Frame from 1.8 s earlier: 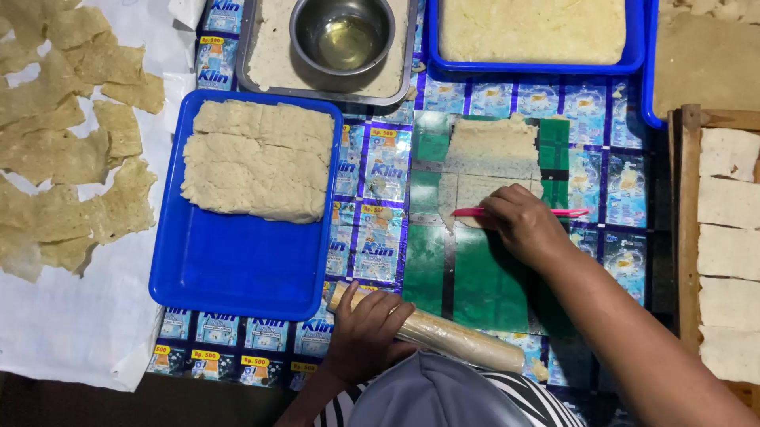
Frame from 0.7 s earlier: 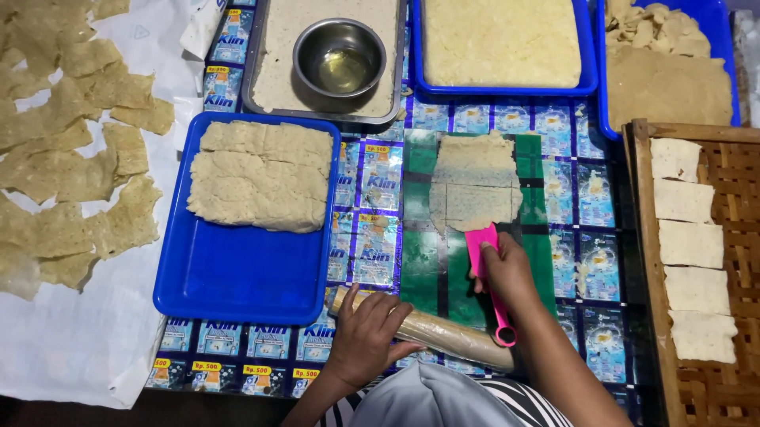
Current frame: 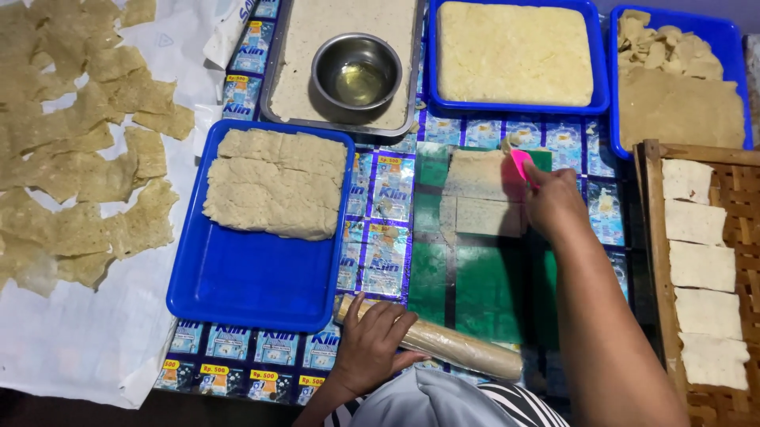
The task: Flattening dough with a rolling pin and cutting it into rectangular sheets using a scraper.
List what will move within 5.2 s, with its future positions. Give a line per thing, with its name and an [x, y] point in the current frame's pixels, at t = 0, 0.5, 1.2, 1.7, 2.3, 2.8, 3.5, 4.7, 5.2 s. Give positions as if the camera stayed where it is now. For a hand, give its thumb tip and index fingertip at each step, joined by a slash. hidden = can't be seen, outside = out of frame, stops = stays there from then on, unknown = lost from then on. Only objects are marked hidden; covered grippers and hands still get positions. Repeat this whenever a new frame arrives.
pink plastic scraper: [526, 176] [548, 254] [561, 184] [464, 265] [456, 237] [505, 167] [532, 250] [519, 236] [518, 250]
left hand: [432, 357]/[413, 317] [428, 351]/[414, 315] [430, 352]/[413, 314] [430, 353]/[412, 315] [430, 354]/[409, 315] [430, 356]/[409, 316] [415, 311]/[410, 311] [494, 199]/[494, 210] [495, 212]/[495, 210]
right hand: [534, 188]/[526, 163] [553, 272]/[541, 258] [568, 194]/[565, 191] [486, 290]/[466, 269] [467, 259]/[457, 243] [511, 175]/[511, 176] [531, 237]/[538, 251] [515, 247]/[522, 250] [512, 240]/[516, 252]

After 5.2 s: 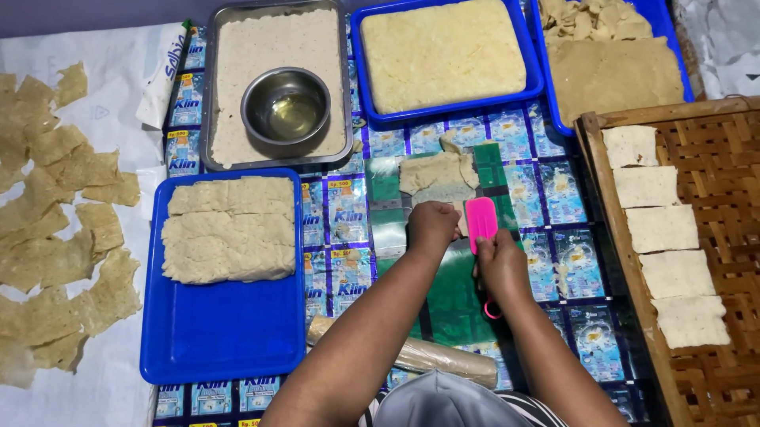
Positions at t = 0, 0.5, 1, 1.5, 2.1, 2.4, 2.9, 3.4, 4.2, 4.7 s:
pink plastic scraper: [484, 249] [469, 253] [449, 252] [439, 252] [595, 315] [728, 368] outside outside outside outside
rectangular dough sheet: [454, 219] [441, 221] [413, 220] [381, 224] [552, 310] [657, 358] [712, 347] [717, 349] [728, 355] [756, 353]
left hand: [455, 215]/[456, 212] [430, 217]/[428, 212] [393, 217]/[391, 213] [359, 217]/[357, 213] [524, 307]/[527, 291] [616, 356]/[618, 346] [674, 360]/[679, 344] [666, 359]/[659, 365] [618, 354]/[589, 322] [621, 359]/[608, 338]
right hand: [476, 240]/[483, 251] [461, 243]/[463, 254] [440, 242]/[441, 253] [416, 255]/[429, 261] [584, 297]/[558, 280] [705, 352]/[676, 339] outside/[744, 332] outside/[755, 339] outside/[758, 360] outside

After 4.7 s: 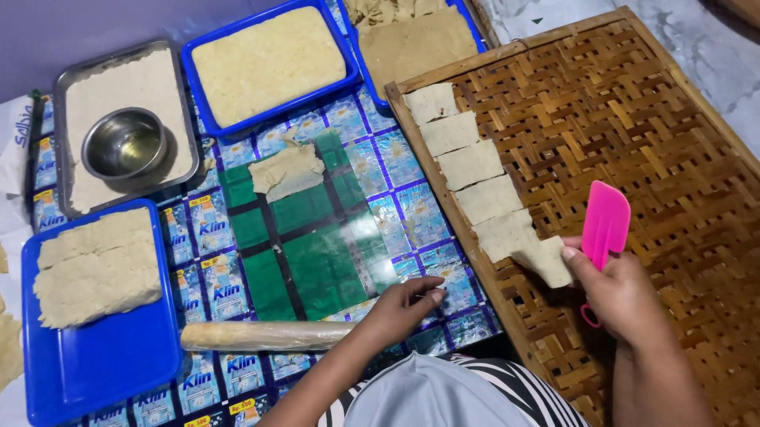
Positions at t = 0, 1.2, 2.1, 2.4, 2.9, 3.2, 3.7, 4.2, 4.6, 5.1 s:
pink plastic scraper: [600, 249] [587, 247] [398, 263] [376, 190] [299, 165] [316, 180] [294, 178] stops
plastic-wrapped rolling pin: [268, 336] [268, 336] [278, 333] [285, 339] [279, 340] [268, 309] [274, 165] [274, 169] [277, 178] [278, 187]
left hand: [441, 295]/[444, 281] [419, 296]/[422, 285] [309, 336]/[284, 295] [291, 360]/[269, 315] [267, 358]/[263, 320] [264, 332]/[249, 299] [251, 162]/[235, 161] [229, 162]/[228, 165] [236, 178]/[234, 181] [239, 185]/[237, 188]
right hand: [570, 252]/[557, 248] [567, 250]/[555, 243] [421, 265]/[422, 264] [397, 194]/[399, 191] [334, 184]/[339, 188] [353, 187]/[356, 172] [288, 135]/[313, 143] [304, 145]/[311, 144] [306, 155]/[315, 154] [306, 163]/[315, 162]

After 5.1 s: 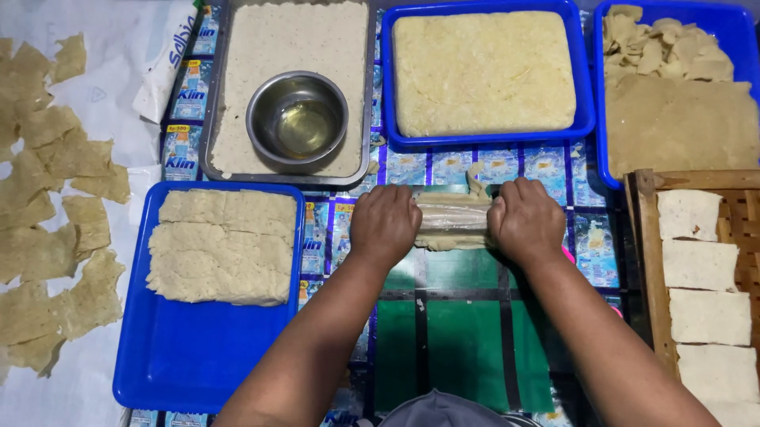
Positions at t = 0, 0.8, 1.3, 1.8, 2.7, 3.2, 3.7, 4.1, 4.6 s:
plastic-wrapped rolling pin: [452, 217] [457, 225] [455, 237] [456, 244] [450, 246] [450, 261] [452, 278] [454, 292] [448, 273]
left hand: [413, 202]/[407, 202] [406, 194]/[409, 166] [408, 205]/[405, 171] [408, 206]/[413, 188] [404, 199]/[402, 162] [407, 204]/[399, 168] [412, 227]/[408, 192] [421, 265]/[412, 221] [411, 260]/[402, 227]
right hand: [498, 201]/[507, 202] [504, 190]/[507, 152] [504, 202]/[511, 163] [501, 195]/[508, 175] [501, 200]/[504, 163] [494, 203]/[498, 170] [493, 220]/[506, 190] [501, 249]/[505, 219] [492, 241]/[503, 210]

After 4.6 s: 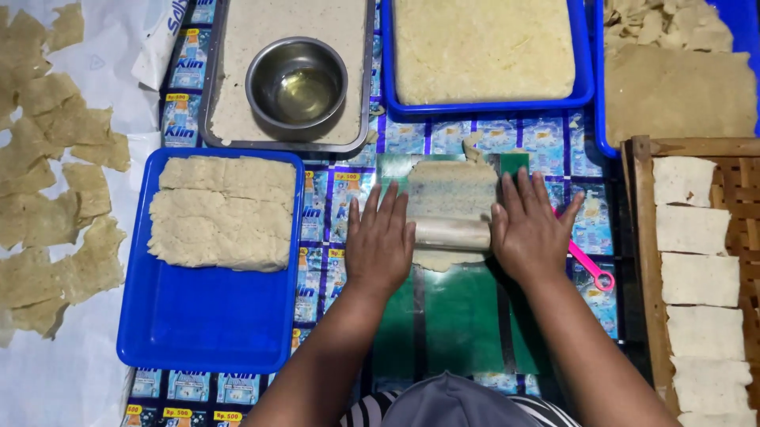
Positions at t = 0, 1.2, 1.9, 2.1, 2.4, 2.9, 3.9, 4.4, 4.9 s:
pink plastic scraper: [575, 249] [575, 249] [575, 249] [575, 249] [581, 222] [588, 234] [588, 234] [588, 234] [576, 214]
plastic-wrapped rolling pin: [451, 234] [453, 189] [456, 172] [457, 189] [455, 156] [450, 254] [450, 231] [446, 251] [423, 323]
left hand: [415, 224]/[405, 193] [410, 154]/[400, 120] [433, 159]/[416, 130] [422, 211]/[420, 171] [409, 187]/[399, 152] [424, 261]/[414, 219] [406, 191]/[395, 163] [427, 270]/[416, 229] [383, 324]/[385, 295]
right hand: [494, 206]/[505, 176] [491, 128]/[508, 97] [518, 105]/[512, 100] [546, 185]/[556, 160] [582, 232]/[589, 214] [490, 242]/[512, 212] [500, 194]/[511, 166] [558, 223]/[552, 190] [578, 246]/[592, 217]

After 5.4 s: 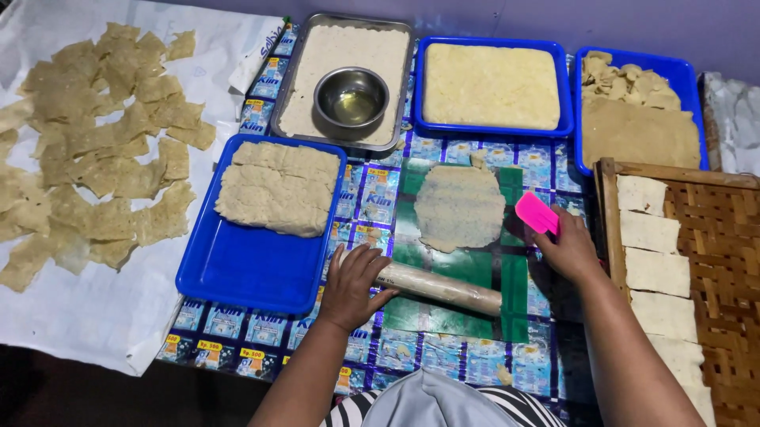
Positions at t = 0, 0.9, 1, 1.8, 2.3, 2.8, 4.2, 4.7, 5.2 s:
pink plastic scraper: [549, 222] [541, 215] [540, 215] [537, 210] [520, 208] [503, 208] [548, 238] [550, 244] [528, 239]
right hand: [534, 233]/[553, 208] [527, 219]/[529, 211] [527, 218]/[528, 210] [525, 218]/[524, 213] [507, 215]/[505, 209] [488, 213]/[486, 207] [534, 248]/[532, 240] [537, 253]/[532, 244] [515, 252]/[512, 242]

